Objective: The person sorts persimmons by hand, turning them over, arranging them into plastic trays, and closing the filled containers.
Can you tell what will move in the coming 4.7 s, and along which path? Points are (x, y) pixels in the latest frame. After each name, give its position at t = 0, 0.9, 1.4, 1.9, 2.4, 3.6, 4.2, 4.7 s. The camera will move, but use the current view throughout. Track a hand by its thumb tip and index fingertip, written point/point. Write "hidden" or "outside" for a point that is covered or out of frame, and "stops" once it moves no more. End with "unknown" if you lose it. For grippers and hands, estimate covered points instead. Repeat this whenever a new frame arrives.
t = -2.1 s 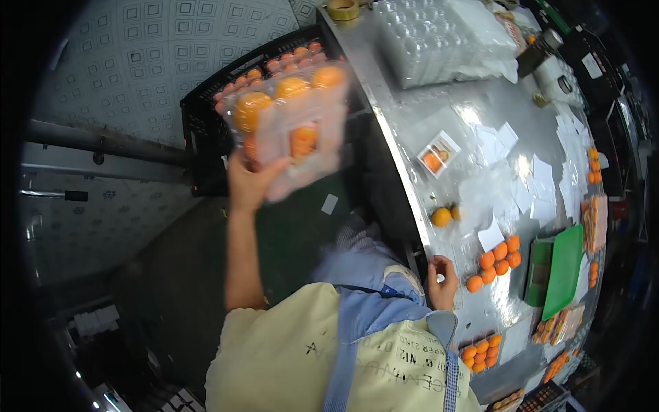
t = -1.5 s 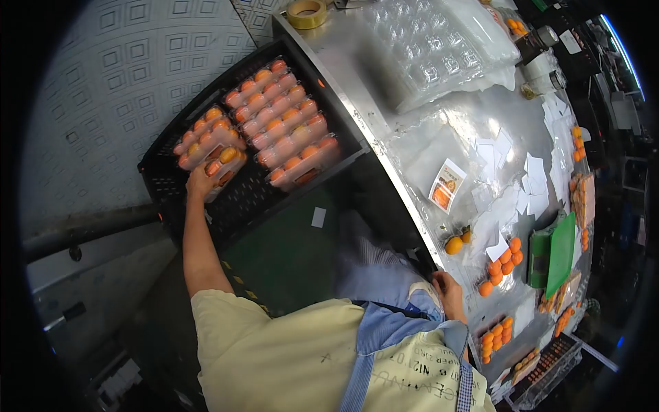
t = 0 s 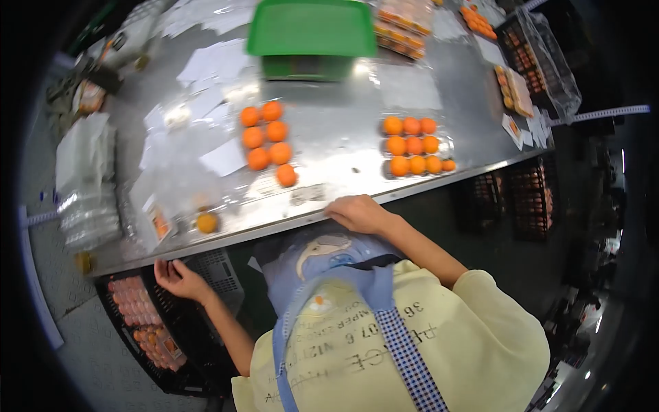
deep orange persimmon: (427, 126) (427, 126) (428, 130) (434, 135) (437, 135) (411, 140) (364, 158) (331, 180)
left hand: (174, 262)/(158, 262) (392, 136)/(385, 125) (409, 129)/(402, 118) (434, 117)/(440, 118) (455, 136)/(441, 110) (429, 145)/(414, 119) (358, 152)/(360, 141) (333, 181)/(318, 163)
right hand: (336, 217)/(332, 213) (434, 131)/(433, 117) (435, 129)/(435, 114) (451, 134)/(450, 109) (454, 125)/(441, 116) (441, 129)/(434, 120) (384, 147)/(374, 140) (339, 189)/(331, 160)

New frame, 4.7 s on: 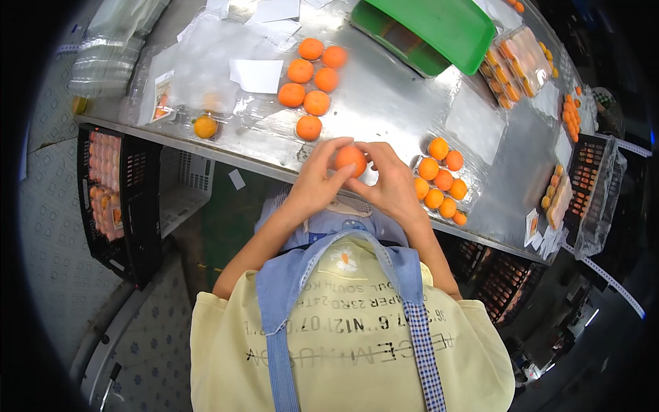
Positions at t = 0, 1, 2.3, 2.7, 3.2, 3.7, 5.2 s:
deep orange persimmon: (349, 162) (276, 117) (284, 119) stops
reddish orange persimmon: (453, 160) (453, 160) (453, 160) (454, 160) (462, 180) (455, 180) hidden
left hand: (350, 166)/(348, 139) (231, 117)/(228, 106) outside (302, 75)/(305, 63) (452, 178)/(450, 165) (460, 198)/(468, 163) (425, 175)/(425, 166)
right hand: (350, 178)/(361, 146) (276, 127)/(274, 103) (472, 163)/(479, 156) (453, 160)/(468, 154) (467, 197)/(478, 165) (467, 201)/(471, 169) (447, 190)/(456, 172)

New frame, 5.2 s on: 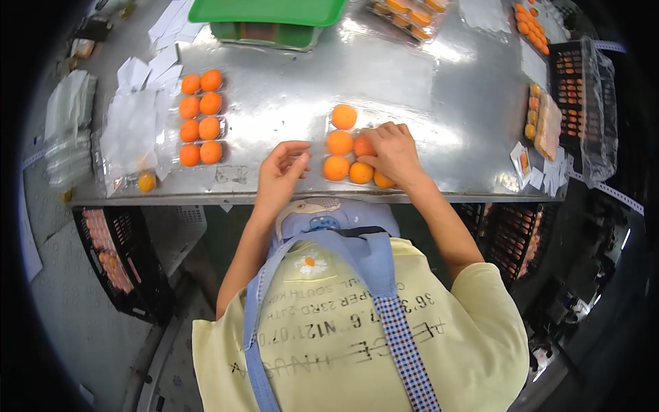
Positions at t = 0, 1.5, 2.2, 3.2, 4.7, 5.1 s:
reddish orange persimmon: (364, 145) (337, 161) (346, 158) hidden hidden hidden
orange persimmon: (389, 152) (389, 152) (389, 152) (389, 152) (356, 170) (391, 172)
left hand: (307, 158)/(309, 147) (346, 186)/(334, 140) (352, 187)/(348, 142) (323, 157)/(326, 153) (345, 143)/(376, 163) (377, 145)/(392, 171)
right hand: (366, 159)/(368, 136) (372, 166)/(362, 136) (361, 152)/(345, 143) (410, 150)/(412, 133) (404, 167)/(406, 146) (390, 183)/(390, 158)

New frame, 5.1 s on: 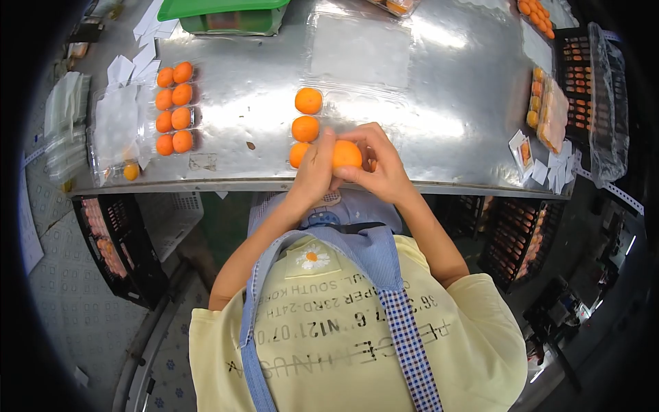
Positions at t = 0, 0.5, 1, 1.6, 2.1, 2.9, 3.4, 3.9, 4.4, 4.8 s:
orange persimmon: (345, 157) (355, 161) (367, 107) stops
yellow-orange persimmon: (308, 101) (308, 101) (308, 101) (308, 101) (308, 100) (280, 118) (289, 120) (299, 115) (340, 104) (339, 102)
left hand: (326, 126)/(350, 155) (349, 128)/(364, 157) (304, 125)/(319, 126) (292, 129)/(303, 128) (268, 133)/(277, 129) (259, 100)/(285, 104) (257, 100)/(287, 102) (265, 106)/(294, 109) (267, 112)/(280, 110) (269, 115)/(279, 111)
right hand: (341, 168)/(344, 140) (365, 177)/(360, 141) (371, 118)/(377, 94) (364, 121)/(374, 95) (298, 114)/(304, 89) (293, 114)/(292, 97) (278, 135)/(277, 98) (293, 125)/(296, 91) (338, 113)/(338, 87) (303, 138)/(299, 114)

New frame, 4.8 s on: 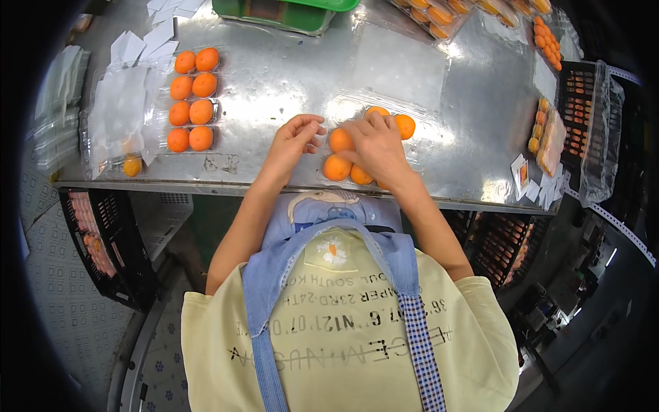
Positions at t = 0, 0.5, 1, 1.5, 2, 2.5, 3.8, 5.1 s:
orange persimmon: (341, 140) (343, 143) (351, 141) (339, 133) (355, 131) (356, 113) (349, 111) (349, 111)
orange persimmon with dark spots: (337, 167) (337, 167) (337, 167) (337, 167) (337, 167) (337, 167) (371, 173) hidden
small orange persimmon: (411, 183) (411, 183) hidden hidden hidden hidden hidden (430, 177)
left hand: (315, 123)/(323, 121) (322, 125)/(328, 121) (346, 138)/(352, 127) (325, 119)/(339, 126) (341, 135)/(342, 127) (316, 123)/(320, 118) (359, 200)/(362, 162) (349, 159)/(335, 140)
right hand: (346, 152)/(347, 128) (354, 143)/(357, 135) (359, 154)/(363, 126) (348, 151)/(356, 119) (355, 151)/(363, 116) (357, 127)/(364, 102) (381, 185)/(370, 162) (438, 187)/(440, 171)

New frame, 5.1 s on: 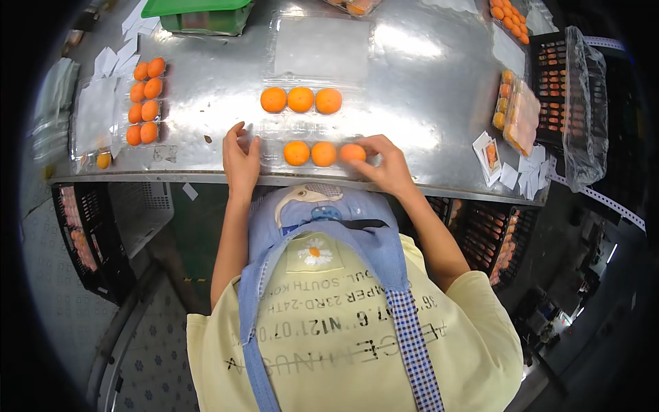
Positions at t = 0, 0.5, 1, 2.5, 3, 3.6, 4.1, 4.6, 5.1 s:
yellow-orange persimmon with green calyx: (297, 152) (297, 152) hidden (295, 152) (277, 143) (278, 147) (294, 162) (296, 164) (298, 173)
yellow-orange persimmon with green calyx: (323, 153) (323, 153) (323, 153) (326, 154) (354, 142) (353, 133) (337, 143) (315, 151) (304, 149)
left hand: (259, 139)/(247, 123) (343, 180)/(344, 139) (335, 174)/(340, 145) (294, 165)/(292, 140) (253, 128)/(287, 124) (258, 133)/(292, 140) (292, 156)/(303, 137) (320, 175)/(311, 132) (287, 149)/(310, 147)
right hand: (355, 161)/(357, 143) (360, 162)/(354, 140) (341, 176)/(354, 137) (331, 166)/(329, 141) (371, 137)/(338, 127) (367, 127)/(340, 132) (342, 139)/(326, 147) (346, 132)/(325, 141) (332, 142)/(320, 146)

